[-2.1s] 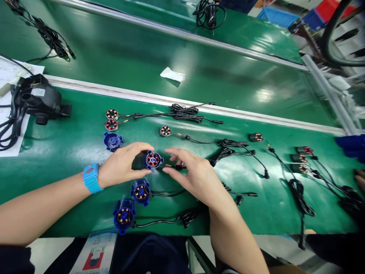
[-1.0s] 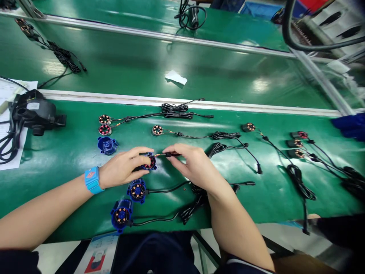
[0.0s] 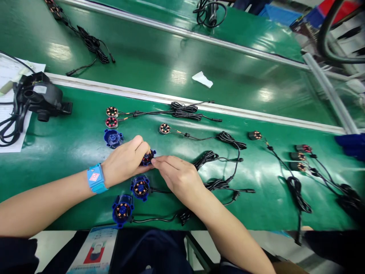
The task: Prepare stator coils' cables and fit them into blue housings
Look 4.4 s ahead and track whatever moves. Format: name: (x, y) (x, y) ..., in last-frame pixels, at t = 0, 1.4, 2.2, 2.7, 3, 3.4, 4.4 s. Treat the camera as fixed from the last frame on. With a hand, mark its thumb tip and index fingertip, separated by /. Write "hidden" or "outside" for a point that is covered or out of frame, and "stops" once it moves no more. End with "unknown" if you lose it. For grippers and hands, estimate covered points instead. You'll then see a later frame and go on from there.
blue housing with red stator and cable: (147, 158) (149, 156) (148, 153) (144, 175) stops
blue housing: (113, 139) (113, 139) (113, 139) (113, 139) (138, 143) (146, 141) (151, 146)
stator coil with black cable: (165, 129) (165, 129) (165, 129) (165, 129) (165, 128) (158, 138) (154, 143)
left hand: (154, 162)/(146, 154) (152, 164)/(152, 155) (149, 163)/(158, 155) (118, 145)/(109, 119) (133, 151)/(135, 133) (155, 152)/(154, 135) (154, 156)/(158, 125)
right hand: (158, 167)/(151, 164) (156, 161)/(150, 153) (156, 162)/(159, 161) (166, 165)/(166, 152) (166, 136)/(166, 123) (160, 147)/(159, 131) (159, 152)/(156, 137)

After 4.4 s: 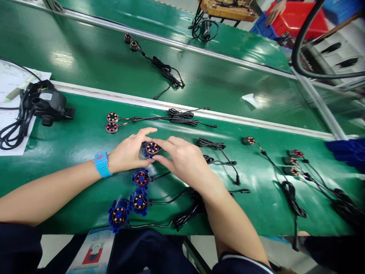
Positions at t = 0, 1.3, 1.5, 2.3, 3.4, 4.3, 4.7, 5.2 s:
stator coil with black cable: (128, 37) (128, 37) (128, 37) hidden (174, 48) (218, 87) (229, 91) (146, 100)
stator coil with black cable: (134, 46) (134, 46) (134, 46) hidden (181, 55) (226, 90) (191, 96) (140, 106)
left hand: (152, 160)/(156, 130) (150, 159)/(154, 143) (151, 158)/(154, 148) (154, 154)/(156, 146) (154, 155)/(158, 144) (201, 99)/(211, 85) (211, 98)/(212, 93) (152, 110)/(144, 102)
right hand: (156, 157)/(154, 141) (161, 151)/(159, 135) (176, 124)/(175, 117) unknown

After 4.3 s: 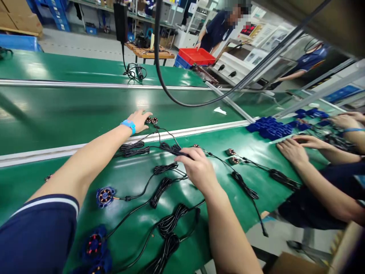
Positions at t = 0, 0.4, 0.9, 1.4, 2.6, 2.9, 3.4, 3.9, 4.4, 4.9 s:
stator coil with black cable: (149, 120) (159, 120) (81, 154) hidden (58, 197) stops
stator coil with black cable: (155, 121) (126, 136) (74, 162) hidden (50, 210) stops
left hand: (147, 127)/(151, 115) (156, 123)/(156, 120) (90, 161)/(82, 155) (80, 208)/(73, 188) (112, 204)/(105, 193) (110, 202)/(102, 195) (109, 206)/(102, 190) (108, 208)/(106, 194) (106, 209)/(112, 199) (101, 213)/(116, 201)
right hand: (186, 158)/(175, 160) (197, 156)/(184, 158) (173, 157)/(163, 161) (127, 203)/(124, 192) (114, 200)/(113, 198) (117, 204)/(110, 200) (116, 204)/(107, 198) (111, 205)/(109, 195) (111, 207)/(112, 199) (114, 204)/(112, 201)

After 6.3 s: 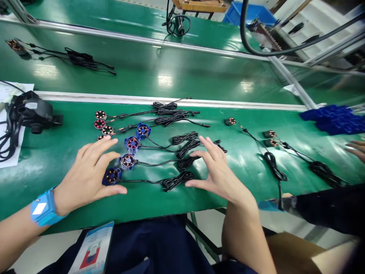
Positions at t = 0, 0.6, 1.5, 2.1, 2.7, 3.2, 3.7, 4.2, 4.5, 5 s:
blue housing with red stator and cable: (132, 144) (140, 143) (245, 124) stops
blue housing with stator and cable: (128, 161) (133, 158) (233, 122) stops
blue housing with stator and cable: (112, 176) (127, 171) (214, 134) stops
blue housing: (143, 131) (152, 130) (255, 124) stops
stator coil with black cable: (143, 130) (153, 129) hidden hidden hidden hidden hidden hidden hidden hidden
stator coil with black cable: (100, 115) (100, 115) (100, 115) (100, 115) (100, 115) (100, 115) (100, 115) (102, 115) (111, 117) (126, 121)
red stator coil with black cable: (100, 124) (100, 124) (100, 124) (100, 124) (100, 124) (100, 124) (100, 124) (100, 124) (109, 126) (124, 130)
stator coil with black cable: (108, 131) (108, 131) (108, 131) (108, 131) (103, 134) (100, 133) (99, 133) (98, 133) (106, 135) (118, 139)
stator coil with black cable: (102, 139) (102, 139) (103, 141) (111, 144) (104, 145) (101, 144) (102, 144) (98, 143) (106, 145) (118, 149)
left hand: (127, 190)/(121, 157) (139, 178)/(149, 153) (117, 145)/(108, 138) (111, 150)/(111, 147) (106, 149)/(104, 146) (104, 150)/(101, 147) (103, 150)/(102, 146) (113, 144)/(100, 114) (117, 141)/(105, 113) (143, 157)/(139, 124)
right hand: (185, 179)/(190, 154) (183, 184)/(184, 165) (203, 139)/(204, 125) (175, 120)/(168, 114) (175, 130)/(175, 122) (175, 119)/(177, 118) (185, 123)/(180, 119) (161, 114)/(164, 98) (162, 148)/(162, 120) (202, 164)/(202, 146)

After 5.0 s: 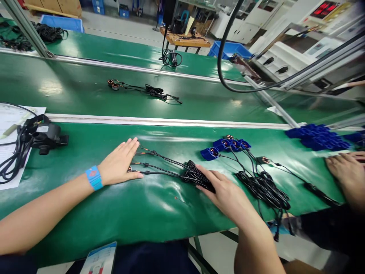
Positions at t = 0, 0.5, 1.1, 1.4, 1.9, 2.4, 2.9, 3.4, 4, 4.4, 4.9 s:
stator coil with black cable: (127, 142) (140, 145) stops
red stator coil with black cable: (125, 150) (137, 153) stops
stator coil with black cable: (119, 159) (128, 161) stops
stator coil with black cable: (119, 169) (129, 172) (129, 172) (129, 172) (129, 172) (129, 172) (129, 172) (129, 172) (129, 172) (129, 172) (127, 176)
pair of stator coils with black cables: (113, 84) (123, 86) (131, 87) (134, 86) (140, 92) (143, 137) (144, 135) stops
left hand: (142, 177)/(138, 144) (129, 96)/(123, 86) (136, 89)/(128, 86) (138, 90)/(130, 85) (144, 94)/(138, 92) (143, 139)/(142, 139) (142, 138)/(139, 141) (138, 149)/(136, 150) (137, 161)/(135, 161) (139, 162)/(138, 161) (126, 181)/(122, 179)
right hand: (199, 184)/(198, 166) (208, 200)/(214, 187) (193, 149)/(192, 141) (195, 141)/(193, 138) (164, 141)/(164, 142) (178, 106)/(172, 102) (212, 143)/(207, 142) (168, 166)/(165, 163) (148, 166)/(147, 165) (150, 166)/(149, 160) (141, 176)/(134, 169)

